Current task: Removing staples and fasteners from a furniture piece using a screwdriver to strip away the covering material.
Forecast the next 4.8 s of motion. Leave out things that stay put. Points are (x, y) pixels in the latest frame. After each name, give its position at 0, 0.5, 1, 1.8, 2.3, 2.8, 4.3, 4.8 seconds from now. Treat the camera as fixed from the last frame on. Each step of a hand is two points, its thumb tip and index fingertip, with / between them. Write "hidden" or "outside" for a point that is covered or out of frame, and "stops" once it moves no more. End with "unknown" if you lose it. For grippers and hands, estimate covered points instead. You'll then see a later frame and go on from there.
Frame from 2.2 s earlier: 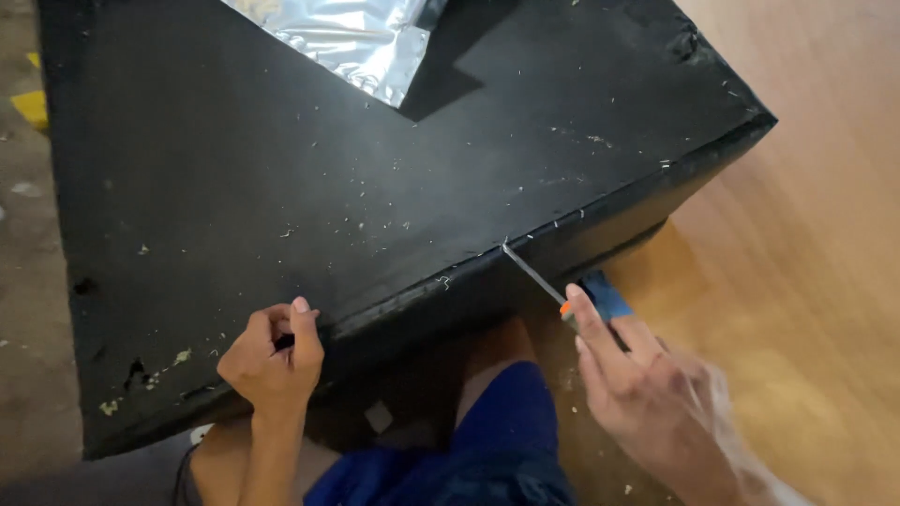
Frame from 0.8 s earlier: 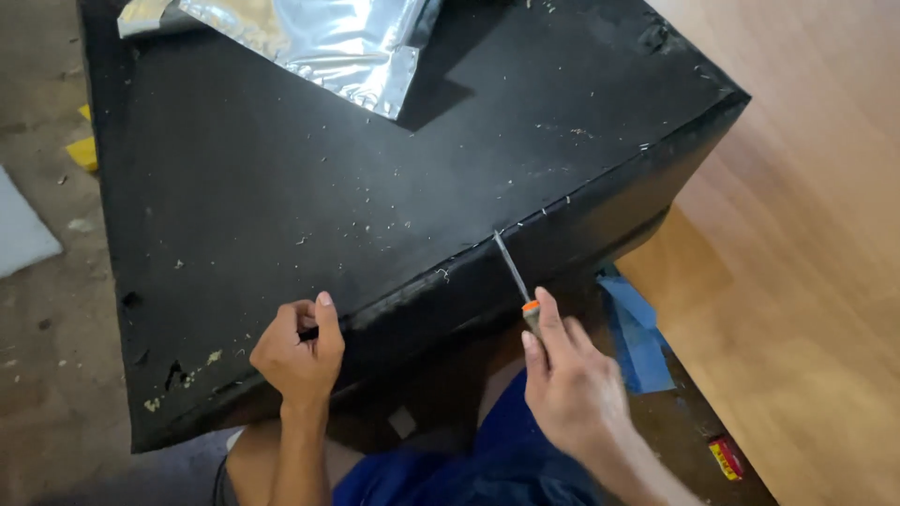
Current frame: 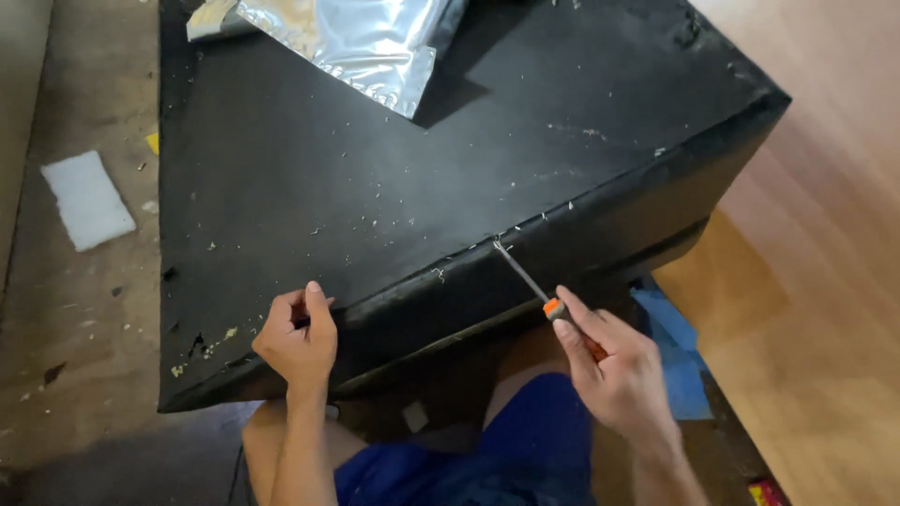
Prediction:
screwdriver with orange and dark handle: (554, 308) (550, 312) (557, 292) (521, 388) (579, 292) (565, 279) (613, 251) (618, 233)
left hand: (309, 287)/(318, 300) (311, 287)/(316, 299) (322, 281)/(321, 299) (424, 400)/(420, 389) (409, 304)/(346, 253) (405, 295)/(355, 268) (393, 293)/(353, 277) (391, 294)/(358, 275)
right hand: (563, 328)/(563, 288) (558, 335)/(563, 290) (568, 267)/(577, 320) (554, 407)/(538, 377) (604, 303)/(591, 300) (609, 305)/(576, 289) (634, 265)/(631, 257) (690, 246)/(669, 221)

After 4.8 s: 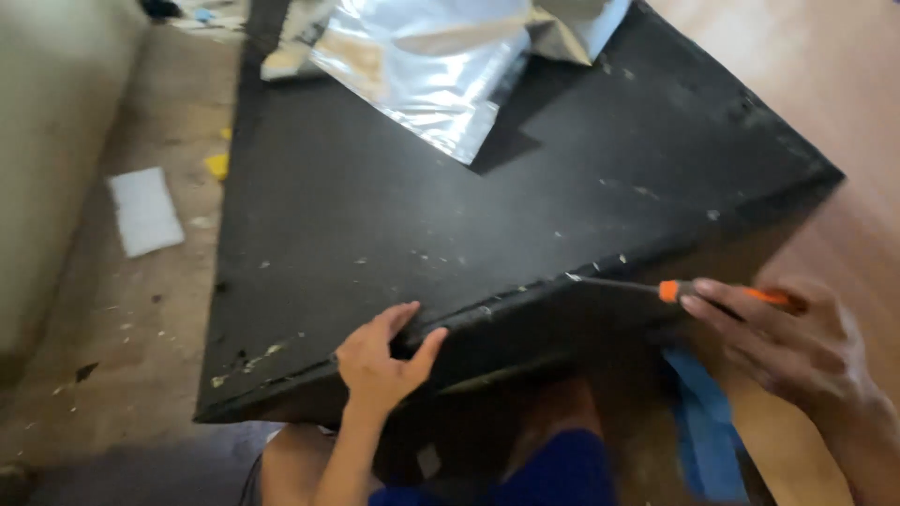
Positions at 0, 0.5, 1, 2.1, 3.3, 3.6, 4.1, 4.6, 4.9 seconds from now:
screwdriver with orange and dark handle: (669, 291) (664, 287) (628, 307) (693, 346) (675, 337) (670, 338) (694, 325) (688, 296) (590, 352)
left hand: (441, 329)/(409, 308) (441, 323)/(411, 309) (442, 325)/(416, 311) (410, 312)/(403, 308) stops
right hand: (743, 311)/(723, 284) (725, 320)/(684, 297) (656, 311)/(632, 305) (711, 372)/(716, 347) (695, 372)/(696, 335) (694, 373)/(689, 339) (726, 355)/(710, 323) (702, 325)/(704, 296) (607, 351)/(617, 377)

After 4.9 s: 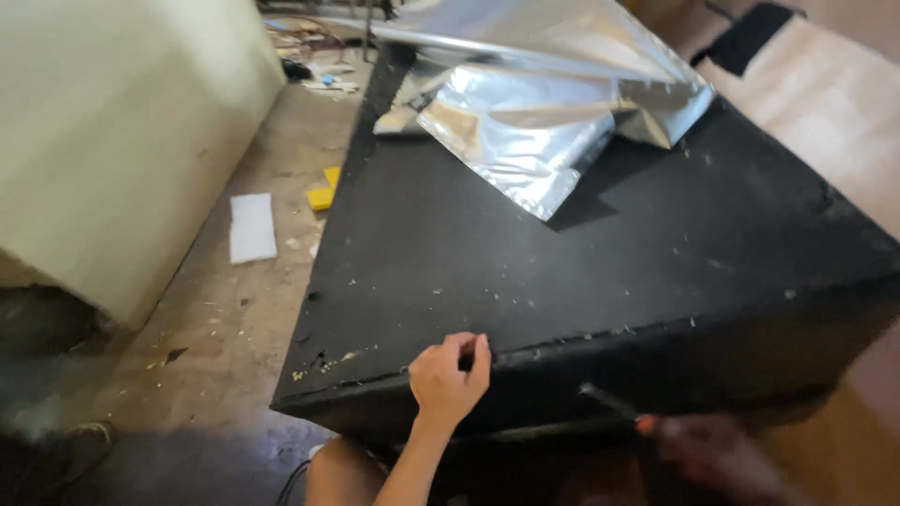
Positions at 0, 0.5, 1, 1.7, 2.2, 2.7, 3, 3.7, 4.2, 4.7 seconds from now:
screwdriver with orange and dark handle: (645, 424) (741, 448) (787, 405) (722, 449) (892, 407) (892, 396) (870, 396) (760, 409) outside (868, 358)
right hand: (665, 426)/(673, 457) (774, 479)/(761, 436) (799, 429)/(808, 404) (743, 452)/(702, 446) outside outside (885, 421)/(896, 404) (781, 439)/(744, 405) outside (875, 388)/(872, 367)

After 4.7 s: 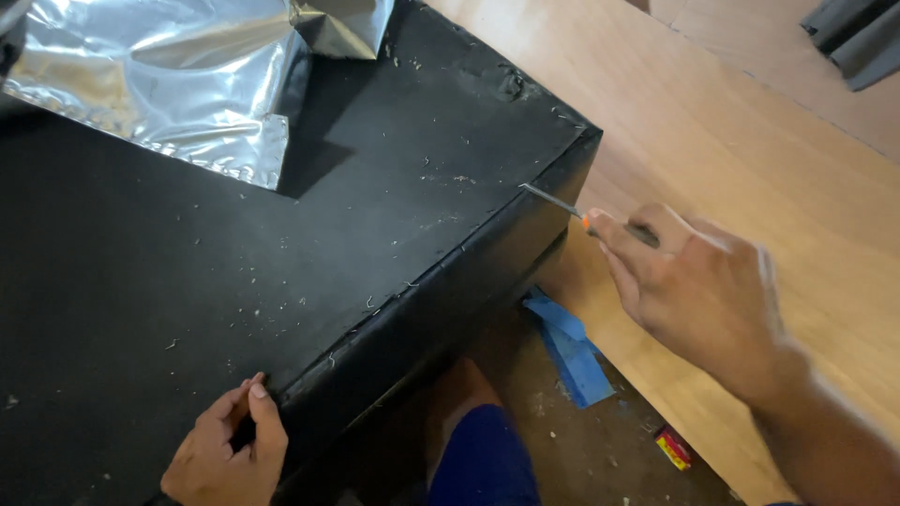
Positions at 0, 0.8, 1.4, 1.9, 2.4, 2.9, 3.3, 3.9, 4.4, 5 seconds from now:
screwdriver with orange and dark handle: (589, 222) (578, 245) (573, 244) (604, 248) (620, 162) (601, 157) (609, 181) (591, 140) (587, 168) (629, 183)
left hand: (256, 379)/(243, 389) (251, 385)/(240, 399) (257, 380)/(250, 401) (249, 381)/(238, 392) (254, 377)/(251, 387) (260, 382)/(262, 383) (260, 379)/(258, 391) (251, 378)/(237, 406) stops
right hand: (601, 246)/(594, 229) (596, 273)/(583, 239) (594, 256)/(576, 259) (624, 264)/(617, 236) (634, 183)/(629, 164) (617, 175)/(605, 151) (628, 194)/(607, 200) (628, 170)/(621, 164) (588, 212)/(599, 164) (637, 206)/(633, 167)

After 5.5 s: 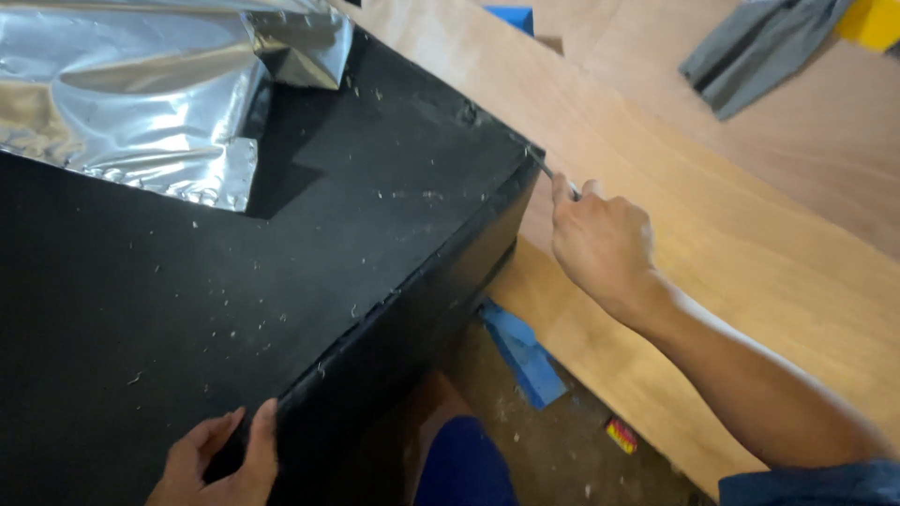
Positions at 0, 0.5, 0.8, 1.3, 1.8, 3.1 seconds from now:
screwdriver with orange and dark handle: (557, 180) (534, 182) (539, 200) (552, 182) (541, 282) (459, 401)
black fabric cover: (197, 278) (197, 278) (197, 278) (197, 278) (197, 278) (214, 236)
left hand: (272, 405)/(240, 431) (275, 417)/(231, 424) (257, 417)/(221, 435) (267, 414)/(231, 434) (253, 400)/(214, 413) (254, 11)/outside
right hand: (571, 222)/(559, 190) (533, 181)/(544, 190) (547, 218)/(547, 189) (559, 209)/(558, 193) (538, 292)/(521, 305) (461, 411)/(472, 382)

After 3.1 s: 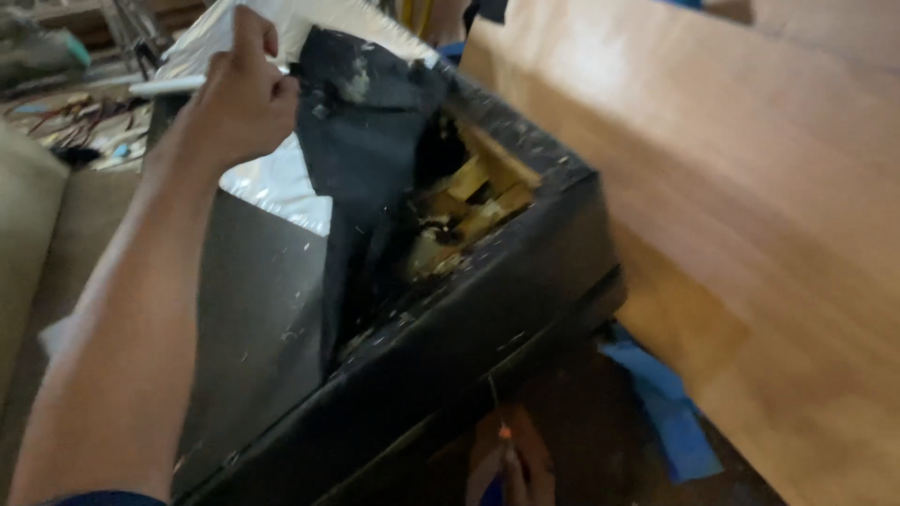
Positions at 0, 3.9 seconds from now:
screwdriver with orange and dark handle: (505, 433) (855, 380)
right hand: (503, 444)/(525, 417) (831, 362)/outside

